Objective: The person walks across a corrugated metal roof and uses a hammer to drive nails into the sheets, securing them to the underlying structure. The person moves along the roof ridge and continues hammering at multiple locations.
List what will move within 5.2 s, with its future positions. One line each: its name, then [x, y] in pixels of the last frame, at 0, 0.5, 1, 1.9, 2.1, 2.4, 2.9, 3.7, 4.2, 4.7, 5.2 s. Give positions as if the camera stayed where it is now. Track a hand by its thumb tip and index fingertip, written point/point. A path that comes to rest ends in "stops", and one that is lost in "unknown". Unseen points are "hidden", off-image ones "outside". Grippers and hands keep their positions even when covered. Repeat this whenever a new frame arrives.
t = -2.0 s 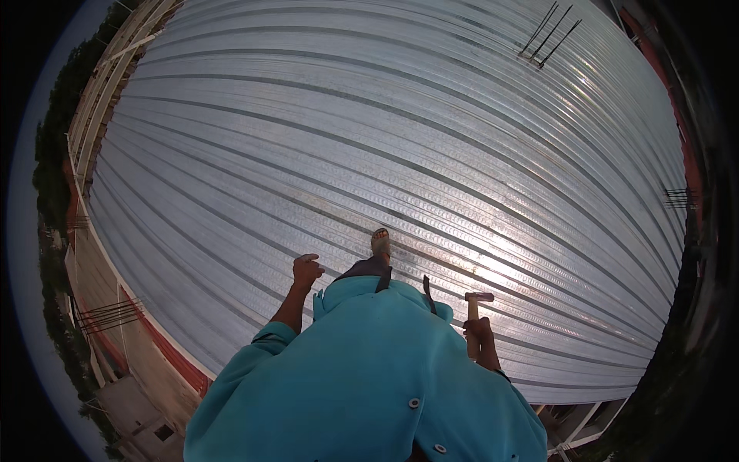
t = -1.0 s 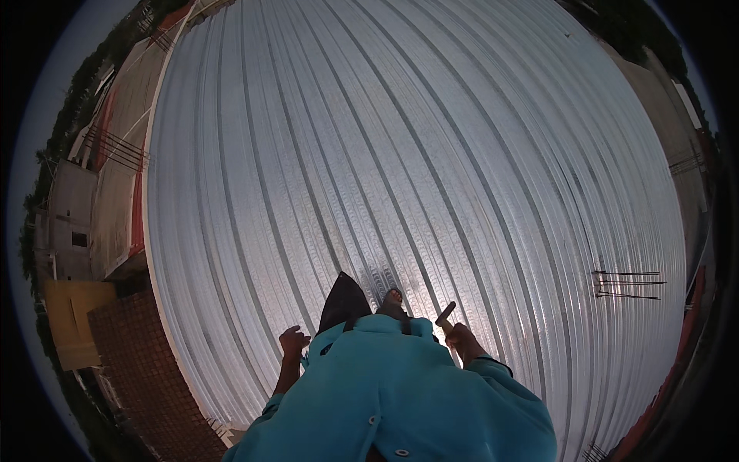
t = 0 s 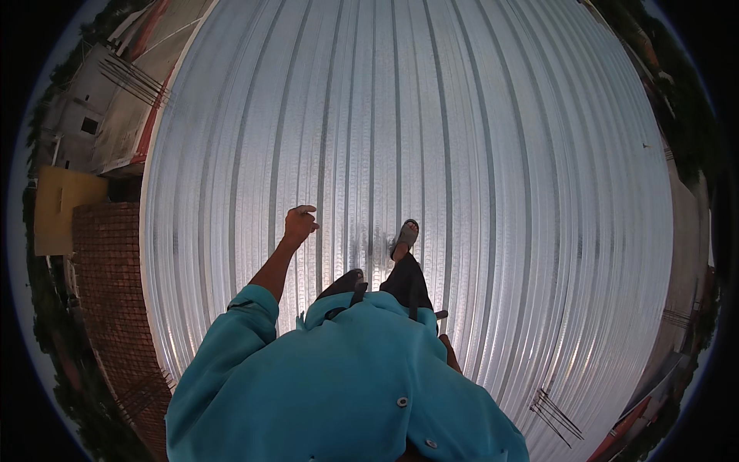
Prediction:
wooden-handled hatchet hammer: [443, 327] [484, 177] [428, 100] outside outside outside outside outside outside outside outside
left hand: [310, 222]/[313, 213] [308, 231]/[311, 229] [305, 103]/[300, 101] [314, 3]/[315, 4] outside outside outside outside outside outside outside
right hand: [430, 335]/[439, 335] [476, 184]/[483, 183] [427, 105]/[433, 108] [406, 3]/[411, 5] outside outside outside outside outside outside outside

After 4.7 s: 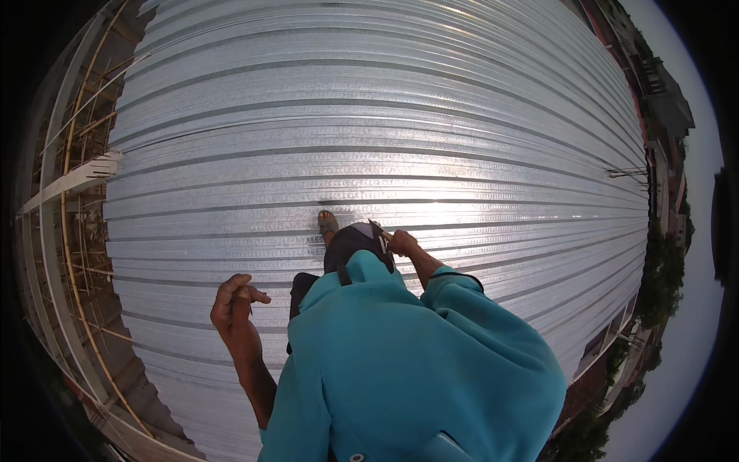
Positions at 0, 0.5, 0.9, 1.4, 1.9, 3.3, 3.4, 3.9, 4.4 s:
wooden-handled hatchet hammer: [383, 240] [320, 160] [291, 126] [234, 85] [185, 52] [178, 45] [178, 43] [172, 70] [168, 56]
left hand: [244, 292]/[248, 277] [175, 196]/[184, 184] [117, 150]/[124, 141] [101, 118]/[106, 111] [92, 115]/[96, 110] [89, 97]/[93, 91] [87, 99]/[91, 94] [75, 131]/[77, 127] [81, 126]/[84, 121]
right hand: [387, 247]/[395, 246] [315, 173]/[325, 168] [290, 137]/[297, 137] [232, 94]/[239, 90] [186, 61]/[190, 55] [177, 54]/[180, 48] [176, 52]/[179, 47] [169, 79]/[173, 77] [167, 66]/[170, 61]

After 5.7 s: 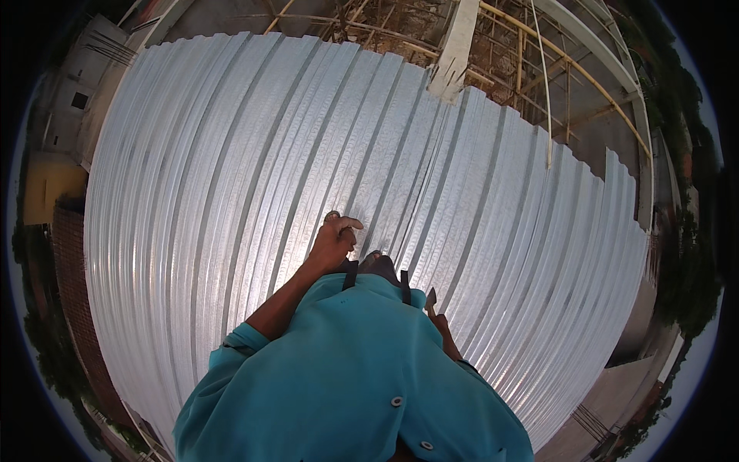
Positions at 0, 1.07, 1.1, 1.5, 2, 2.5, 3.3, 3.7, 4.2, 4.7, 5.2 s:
wooden-handled hatchet hammer: [433, 313] [373, 205] [370, 204] [348, 176] [311, 105] [287, 127] [294, 97] [269, 109] [275, 65] [259, 64] [252, 100]
left hand: [346, 232]/[358, 228] [194, 278]/[199, 274] [197, 271]/[201, 268] [217, 203]/[219, 198] [185, 164]/[189, 164] [173, 123]/[177, 124] [195, 79]/[201, 77] [166, 127]/[170, 129] [175, 92]/[178, 92] [164, 113]/[168, 115] [167, 63]/[170, 64]
right hand: [424, 312]/[425, 321] [365, 217]/[373, 217] [363, 215]/[371, 216] [338, 184]/[348, 185] [302, 112]/[309, 115] [275, 134]/[283, 137] [285, 97]/[289, 99] [263, 114]/[266, 116] [266, 71]/[270, 72] [250, 67]/[255, 69] [243, 99]/[246, 108]

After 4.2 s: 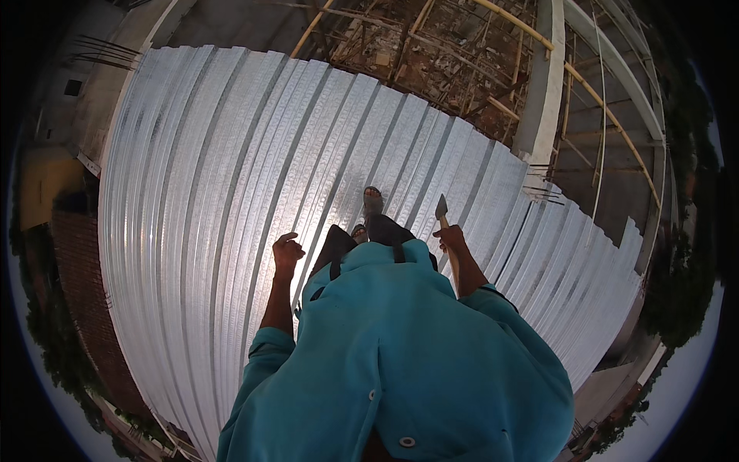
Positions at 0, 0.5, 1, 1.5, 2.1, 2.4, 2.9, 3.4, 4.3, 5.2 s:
wooden-handled hatchet hammer: [446, 231] [429, 227] [410, 260] [436, 230] [427, 165] [432, 144] [438, 143] [436, 137] stops
left hand: [297, 243]/[297, 236] [269, 251]/[273, 250] [240, 157]/[244, 155] [309, 164]/[313, 161] [372, 131]/[375, 133] [394, 140]/[398, 140] [410, 155]/[416, 154] [414, 154]/[422, 149] [413, 157]/[416, 153] [414, 158]/[418, 154]
right hand: [433, 235]/[440, 239] [414, 225]/[422, 231] [398, 255]/[401, 265] [424, 220]/[427, 228] [421, 156]/[425, 161] [430, 134]/[431, 137] [440, 136]/[443, 138] [438, 131]/[449, 131] [439, 123]/[449, 123] [439, 123]/[449, 124]

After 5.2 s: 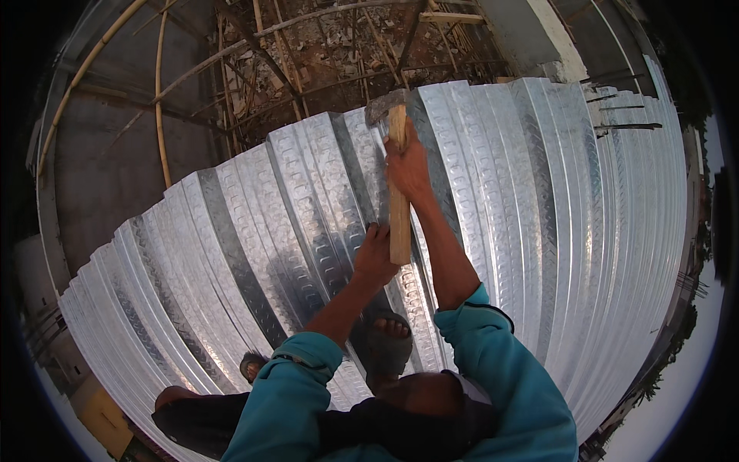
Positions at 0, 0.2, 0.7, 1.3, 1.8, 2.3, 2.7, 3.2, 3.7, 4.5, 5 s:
wooden-handled hatchet hammer: [398, 171] [399, 171] [413, 184] [386, 154] [390, 148] [382, 152] [386, 150] [385, 151] [379, 188] [126, 237] [79, 256]
left hand: [398, 252]/[398, 234] [395, 254]/[395, 235] [396, 246]/[402, 223] [398, 248]/[398, 237] [395, 249]/[398, 231] [399, 248]/[402, 231] [399, 246]/[401, 226] [342, 269]/[357, 260] [165, 327]/[157, 307] [169, 332]/[162, 326] [169, 333]/[162, 328]
right hand: [391, 138]/[413, 118] [391, 141]/[412, 124] [399, 169]/[406, 151] [371, 135]/[387, 109] [374, 131]/[391, 104] [369, 139]/[379, 112] [374, 142]/[383, 115] [371, 132]/[385, 107] [357, 174]/[361, 141] [130, 250]/[127, 229] [88, 268]/[80, 252]

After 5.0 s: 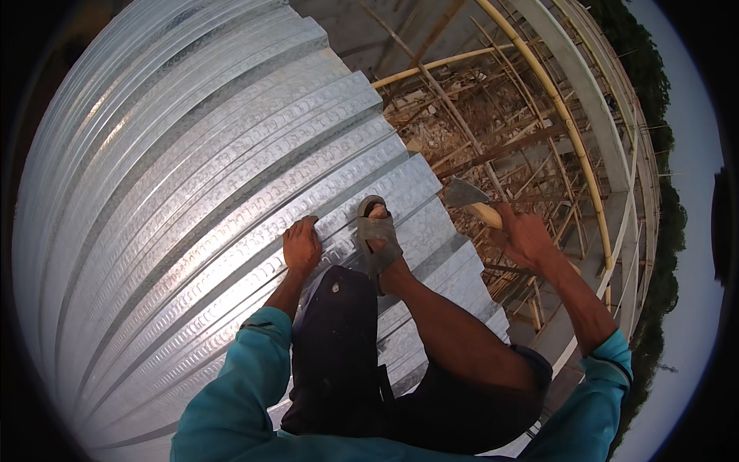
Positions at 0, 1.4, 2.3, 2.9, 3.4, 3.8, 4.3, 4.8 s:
wooden-handled hatchet hammer: [503, 224] [427, 148] [430, 137] [434, 138] [447, 132] [436, 133] [431, 150] [440, 131]
left hand: [310, 231]/[312, 219] [256, 265]/[256, 255] [257, 263]/[256, 254] [215, 184]/[216, 170] [224, 180]/[222, 167] stops
right hand: [494, 239]/[498, 214] [423, 148]/[419, 135] [425, 135]/[419, 125] [414, 140]/[409, 131] [426, 135]/[423, 127] [415, 137]/[413, 131] [415, 149]/[412, 142] [428, 132]/[438, 129]

